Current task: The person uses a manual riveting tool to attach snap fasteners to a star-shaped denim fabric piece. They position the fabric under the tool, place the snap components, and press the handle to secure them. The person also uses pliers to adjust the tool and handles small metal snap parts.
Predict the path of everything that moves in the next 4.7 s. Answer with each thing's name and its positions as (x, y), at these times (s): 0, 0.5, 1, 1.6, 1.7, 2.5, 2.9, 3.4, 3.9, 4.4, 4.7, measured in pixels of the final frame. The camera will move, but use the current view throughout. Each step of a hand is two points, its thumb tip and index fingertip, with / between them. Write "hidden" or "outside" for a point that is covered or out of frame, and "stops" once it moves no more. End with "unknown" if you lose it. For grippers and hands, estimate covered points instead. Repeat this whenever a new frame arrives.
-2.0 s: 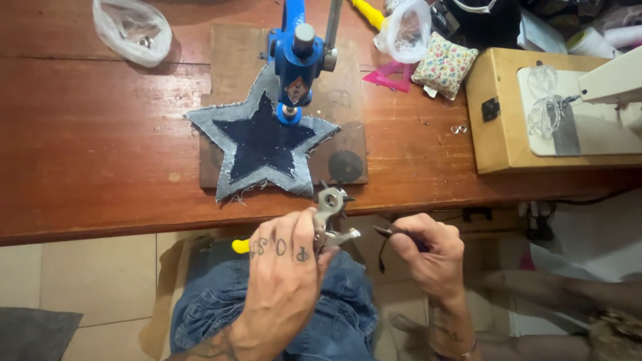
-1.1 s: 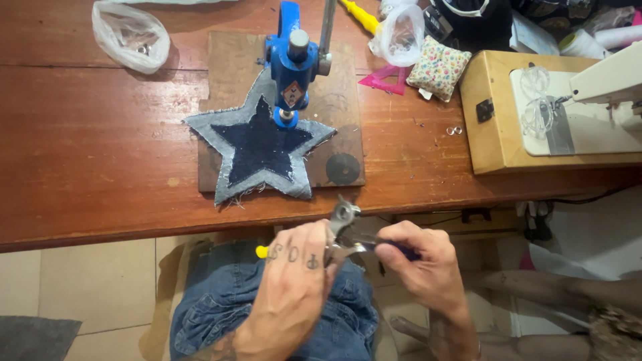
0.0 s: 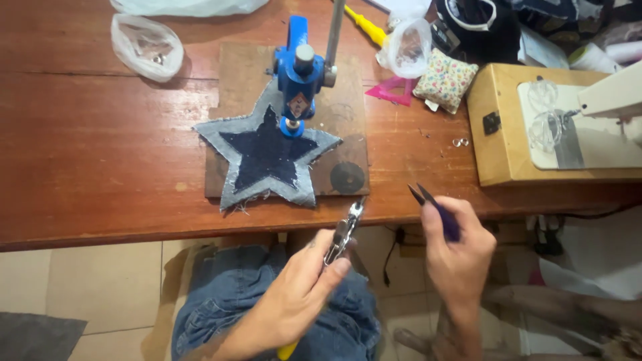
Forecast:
yellow-handled hole punch pliers: (339, 241) (345, 253) (344, 253) (331, 245) (304, 237) (450, 164) (418, 147) (419, 138) stops
purple thread snips: (437, 210) (401, 277) (454, 223) (463, 219) (449, 173) (452, 152) (454, 142) stops
left hand: (347, 258)/(343, 265) (355, 283)/(342, 243) (356, 280)/(342, 241) (340, 266)/(332, 231) (308, 246)/(330, 238) (354, 232)/(363, 206) (122, 210)/(122, 195) (245, 161)/(246, 130) (200, 180)/(187, 143) (204, 176)/(209, 164) (184, 160)/(190, 154)
right hand: (430, 207)/(430, 205) (371, 247)/(364, 240) (442, 204)/(426, 222) (445, 192)/(440, 209) (436, 174)/(453, 162) (455, 199)/(443, 209) (440, 167)/(448, 176) (362, 145)/(377, 117) (294, 133)/(305, 118) (497, 57)/(489, 58) (434, 46)/(443, 29)

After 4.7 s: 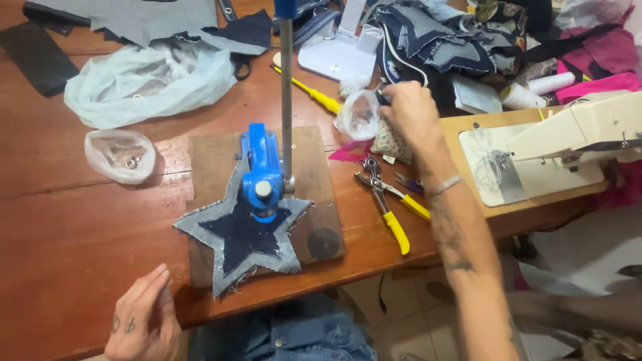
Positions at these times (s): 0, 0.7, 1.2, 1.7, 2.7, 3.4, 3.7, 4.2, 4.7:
small clear plastic bag of snap parts: (360, 114) (311, 104) (299, 105) stops
small clear box of metal dies: hidden hidden (379, 72) (364, 98) (329, 156) stops
left hand: (162, 276)/(167, 270) (156, 293)/(168, 278) (151, 290)/(161, 278) (156, 289)/(158, 276) (184, 324)/(186, 312) (241, 276)/(230, 225) (208, 256)/(223, 206) (203, 282)/(206, 217) (195, 288)/(197, 213)
right hand: (376, 114)/(381, 98) (319, 110)/(318, 93) (385, 79)/(393, 87) (365, 101)/(385, 107) (258, 223)/(253, 218) (260, 232)/(261, 199) (266, 247)/(254, 231) (268, 231)/(271, 203) (274, 225)/(276, 198)

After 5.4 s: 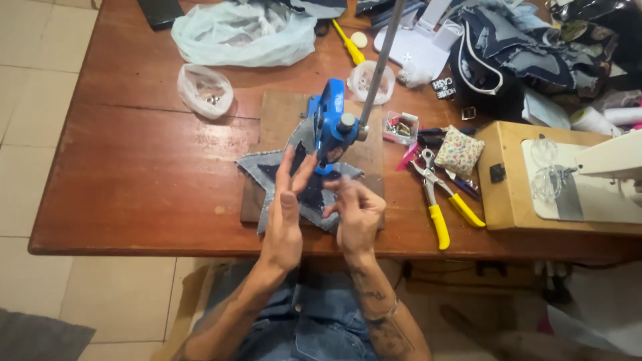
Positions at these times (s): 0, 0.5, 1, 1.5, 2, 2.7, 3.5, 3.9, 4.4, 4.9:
left hand: (283, 194)/(289, 149) (283, 196)/(289, 150) (282, 197)/(289, 151) (286, 186)/(299, 142) (268, 179)/(284, 141) (273, 183)/(279, 161) (201, 212)/(202, 201) (148, 238)/(153, 231) (153, 220)/(156, 214) (179, 197)/(176, 188)
right hand: (345, 179)/(333, 179) (352, 178)/(342, 164) (359, 176)/(332, 176) (328, 165)/(335, 151) (319, 163)/(333, 154) (308, 160)/(335, 156) (469, 198)/(466, 195) (446, 163)/(449, 173) (444, 88)/(446, 108) (432, 102)/(419, 93)

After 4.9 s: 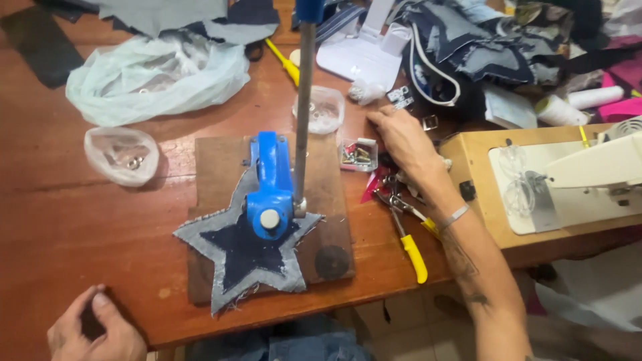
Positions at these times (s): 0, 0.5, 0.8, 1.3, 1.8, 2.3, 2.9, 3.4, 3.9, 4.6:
brass cylindrical press die: hidden hidden hidden hidden (362, 192) (285, 350) outside outside outside (264, 248)
left hand: (100, 297)/(93, 287) (101, 295)/(93, 285) (99, 299)/(94, 286) (95, 299)/(96, 288) (135, 307)/(140, 299) (277, 346)/(282, 333) outside outside outside outside
right hand: (381, 125)/(366, 115) (369, 160)/(371, 155) (361, 158)/(367, 154) (358, 160)/(361, 151) (368, 201)/(367, 193) (292, 356)/(289, 346) outside outside outside (261, 252)/(263, 245)

